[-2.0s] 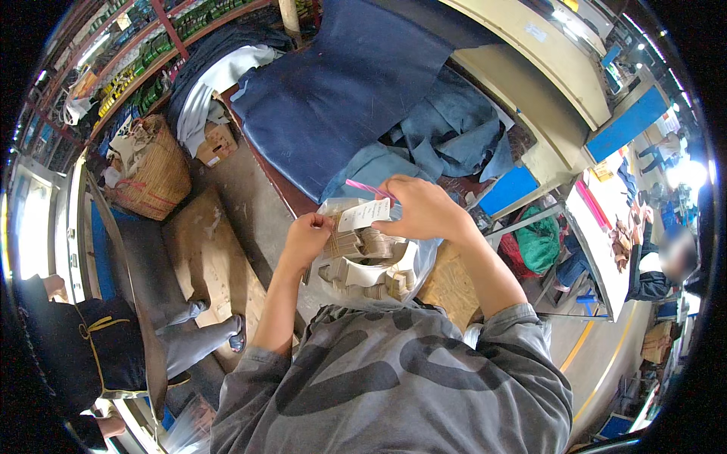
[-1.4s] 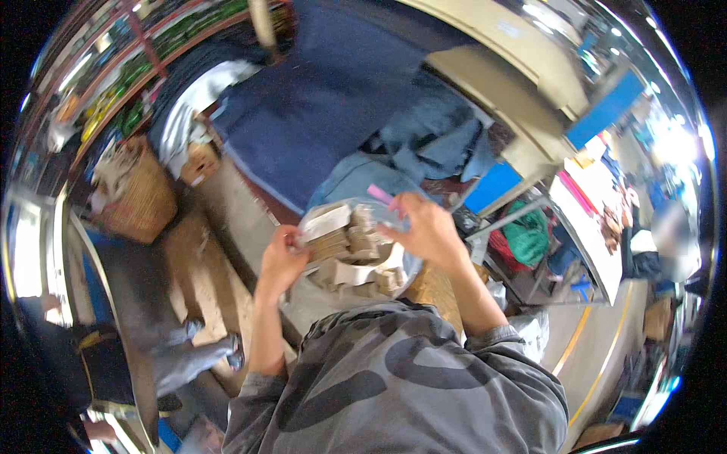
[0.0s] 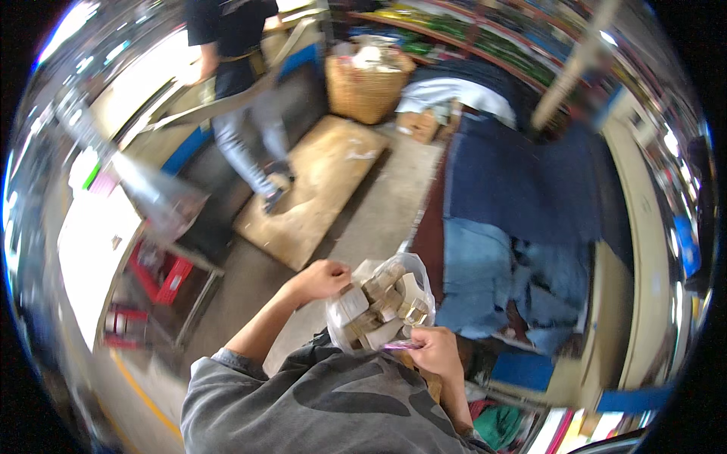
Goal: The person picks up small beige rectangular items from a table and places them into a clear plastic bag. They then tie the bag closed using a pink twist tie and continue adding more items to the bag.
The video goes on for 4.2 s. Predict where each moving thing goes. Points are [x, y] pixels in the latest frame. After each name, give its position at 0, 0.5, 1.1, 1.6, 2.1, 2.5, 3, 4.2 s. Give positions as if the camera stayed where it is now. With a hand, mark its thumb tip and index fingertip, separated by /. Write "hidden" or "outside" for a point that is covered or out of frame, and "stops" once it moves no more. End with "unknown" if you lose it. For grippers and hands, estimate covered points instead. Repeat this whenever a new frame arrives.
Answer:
clear plastic bag of beige bundles: [381, 304] [244, 365] [105, 365] [36, 315] [40, 303] [39, 305] [40, 304] [49, 305]
pink pen: [400, 345] [300, 375] [117, 343] [38, 268] [39, 277] [33, 287] [37, 304] [86, 276]
white paper label: [350, 304] [231, 388] [108, 387] [36, 333] [38, 326] [39, 321] [40, 314] hidden
stack of white label cards: hidden [221, 406] [117, 410] hidden [44, 338] [43, 336] [43, 333] [97, 285]
left hand: [352, 277]/[349, 282] [197, 364]/[203, 373] [94, 384]/[98, 390] unknown
right hand: [407, 347]/[415, 343] [300, 375]/[311, 364] [123, 348]/[123, 339] [41, 287]/[42, 275] [43, 282]/[42, 275] [38, 295]/[36, 290] [46, 335]/[40, 326] [87, 276]/[91, 271]

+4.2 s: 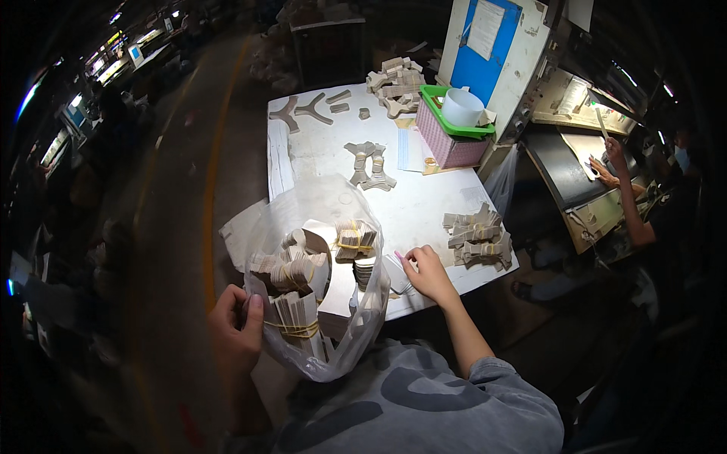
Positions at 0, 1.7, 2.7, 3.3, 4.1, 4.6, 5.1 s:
clear plastic bag of beige bundles: [316, 281] [345, 286] [331, 316] [330, 297] [318, 295] [316, 301] [345, 305]
pink pen: [401, 260] [420, 274] stops
left hand: [252, 295]/[250, 311] [345, 346]/[326, 316] [241, 329]/[248, 303] [218, 277]/[218, 250] [239, 302]/[235, 273] [234, 303]/[223, 293] [288, 315]/[268, 299]
right hand: [404, 261]/[412, 258] [324, 300]/[341, 308] [296, 316]/[305, 309] [267, 317]/[275, 304] [271, 324]/[282, 317] [278, 307]/[287, 298] [275, 355]/[305, 313]

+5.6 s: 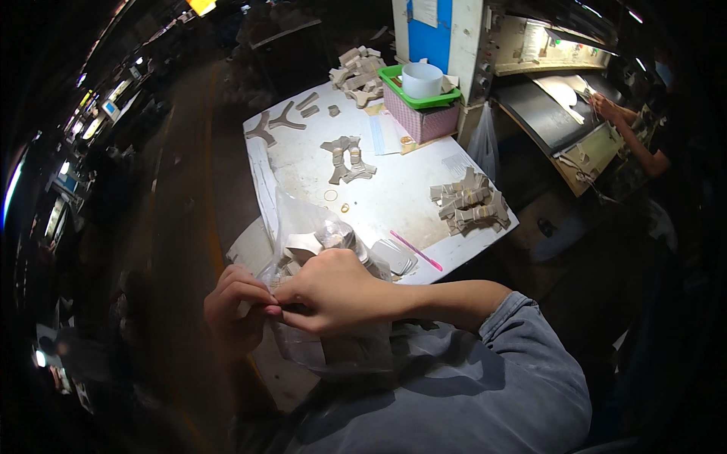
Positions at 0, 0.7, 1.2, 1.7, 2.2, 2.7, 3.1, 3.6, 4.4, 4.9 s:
clear plastic bag of beige bundles: [324, 284] [302, 295] [298, 300] [298, 303] [280, 301] [276, 298] [277, 294] [279, 293] [288, 290] [288, 289]
left hand: [283, 305]/[267, 301] [289, 322]/[270, 315] [300, 305]/[264, 315] [315, 292]/[268, 309] [315, 320]/[300, 308] [324, 293]/[309, 283] [316, 287]/[307, 286] [326, 285]/[309, 283] [306, 282]/[304, 295] [295, 286]/[303, 300]
right hand: [279, 316]/[292, 309] [273, 317]/[294, 322] [280, 297]/[293, 312] [310, 259]/[311, 286] [308, 279]/[298, 287] [356, 251]/[278, 254] [346, 274]/[289, 254] [338, 298]/[297, 248] [314, 315]/[299, 269] [318, 316]/[303, 286]

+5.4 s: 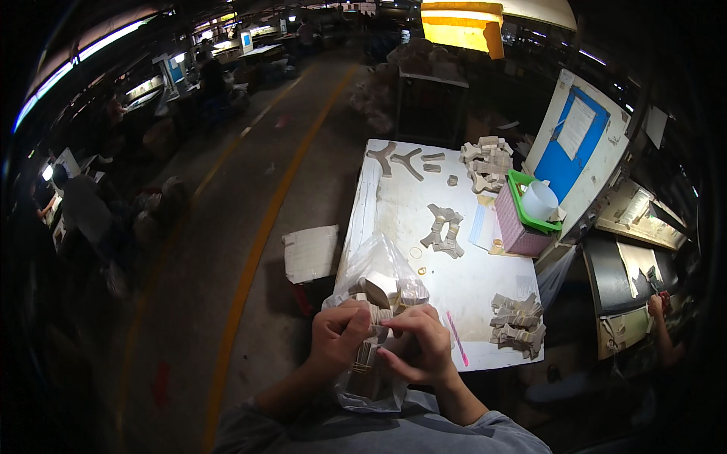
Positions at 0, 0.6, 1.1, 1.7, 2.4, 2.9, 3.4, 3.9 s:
clear plastic bag of beige bundles: [373, 322] [378, 327] [386, 323] [385, 323] [388, 323] [387, 322] [388, 320] [381, 318]
left hand: [367, 311]/[363, 335] [365, 309]/[367, 333] [377, 308]/[384, 329] [374, 319]/[367, 321] [374, 340]/[368, 342] [375, 333]/[368, 337] [374, 330]/[370, 332] [375, 332]/[375, 337]
right hand: [380, 350]/[388, 324] [388, 344]/[396, 323] [388, 356]/[375, 343] [393, 360]/[391, 351] [385, 340]/[386, 329] [387, 354]/[388, 338] [393, 343]/[394, 333] [396, 346]/[397, 328]

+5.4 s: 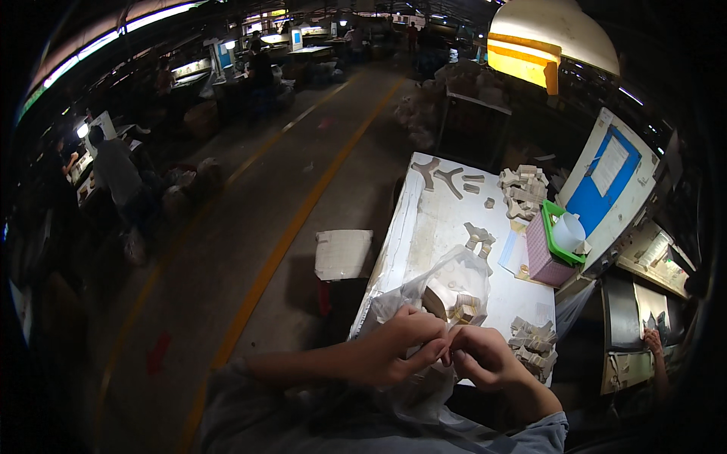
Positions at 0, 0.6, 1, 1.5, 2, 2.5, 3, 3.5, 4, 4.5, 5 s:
left hand: [440, 350]/[434, 358] [427, 353]/[427, 344] [430, 352]/[430, 341] [433, 341]/[424, 347] [437, 352]/[426, 355] [437, 343]/[428, 345] [432, 347]/[439, 330] [436, 342]/[433, 333] [431, 343]/[431, 332] [431, 340]/[434, 329] [430, 340]/[424, 333]
right hand: [454, 362]/[450, 356] [450, 354]/[454, 348] [441, 347]/[445, 333] [440, 349]/[445, 337] [441, 347]/[445, 337] [437, 351]/[440, 339] [444, 343]/[448, 336] stops

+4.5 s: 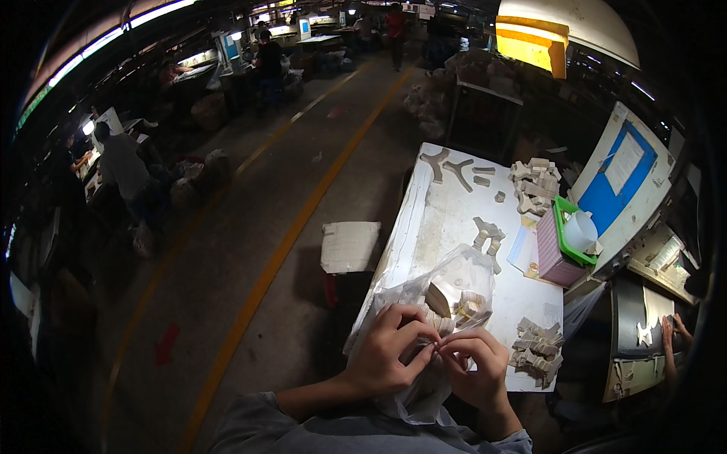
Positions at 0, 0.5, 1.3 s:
left hand: [430, 348]/[433, 336] [428, 347]/[423, 340] [378, 321]/[380, 309]
right hand: [442, 351]/[448, 348] [441, 349]/[449, 346] [462, 352]/[475, 353]

